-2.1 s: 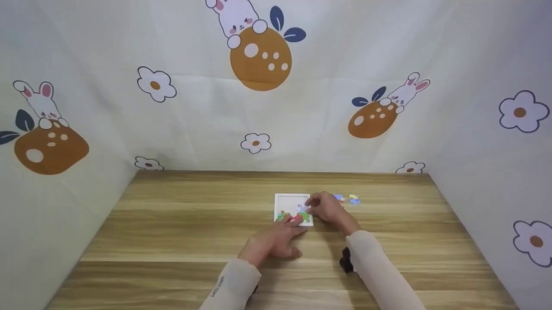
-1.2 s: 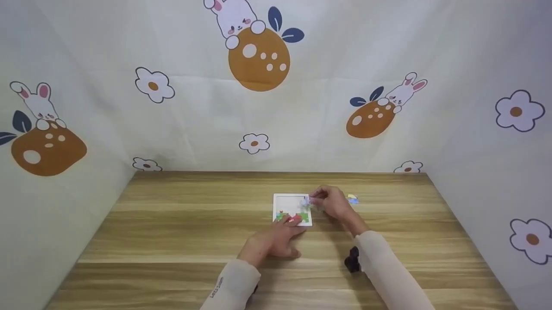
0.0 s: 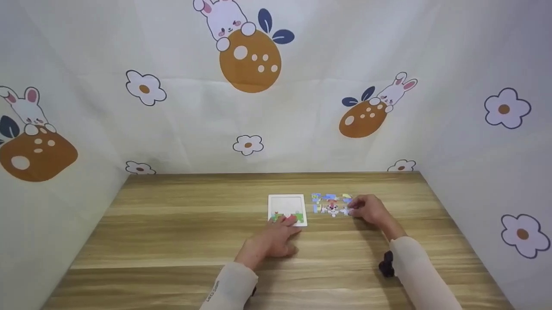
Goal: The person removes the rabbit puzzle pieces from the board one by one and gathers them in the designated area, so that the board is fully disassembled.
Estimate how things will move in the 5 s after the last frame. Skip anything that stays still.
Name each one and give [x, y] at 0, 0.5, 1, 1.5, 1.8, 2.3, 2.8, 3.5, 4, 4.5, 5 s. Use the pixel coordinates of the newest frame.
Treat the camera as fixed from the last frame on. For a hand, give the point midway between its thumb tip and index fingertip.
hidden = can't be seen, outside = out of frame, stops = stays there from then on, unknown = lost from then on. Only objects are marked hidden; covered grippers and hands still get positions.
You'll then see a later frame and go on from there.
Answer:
green corner puzzle piece: [275, 217] [275, 217] [275, 217] [275, 217] [275, 217] [275, 217] [277, 217] [287, 206] [319, 216] [322, 224] [321, 224]
right hand: [346, 213] [329, 206] [306, 207] [287, 205] [282, 206] [280, 211] [278, 213] [285, 198] [316, 210] [318, 217] [297, 209]

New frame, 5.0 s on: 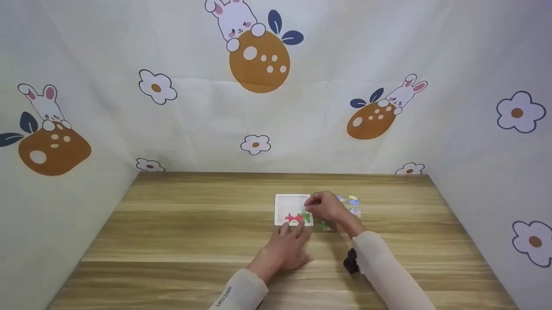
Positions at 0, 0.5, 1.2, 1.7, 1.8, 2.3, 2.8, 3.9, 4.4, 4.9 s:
red and white puzzle piece: [294, 219] [293, 218] [292, 218] [292, 218] [292, 219] [292, 218] [292, 216] [338, 220] [337, 225] [336, 225]
right hand: [303, 210] [293, 217] [294, 218] [293, 218] [294, 217] [293, 217] [293, 216] [339, 219] [337, 226] [336, 223]

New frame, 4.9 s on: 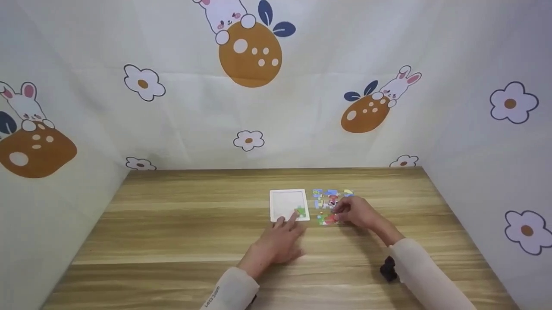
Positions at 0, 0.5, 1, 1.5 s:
left hand: [301, 241] [275, 236] stops
right hand: [331, 218] [312, 210] [301, 210] [299, 213]

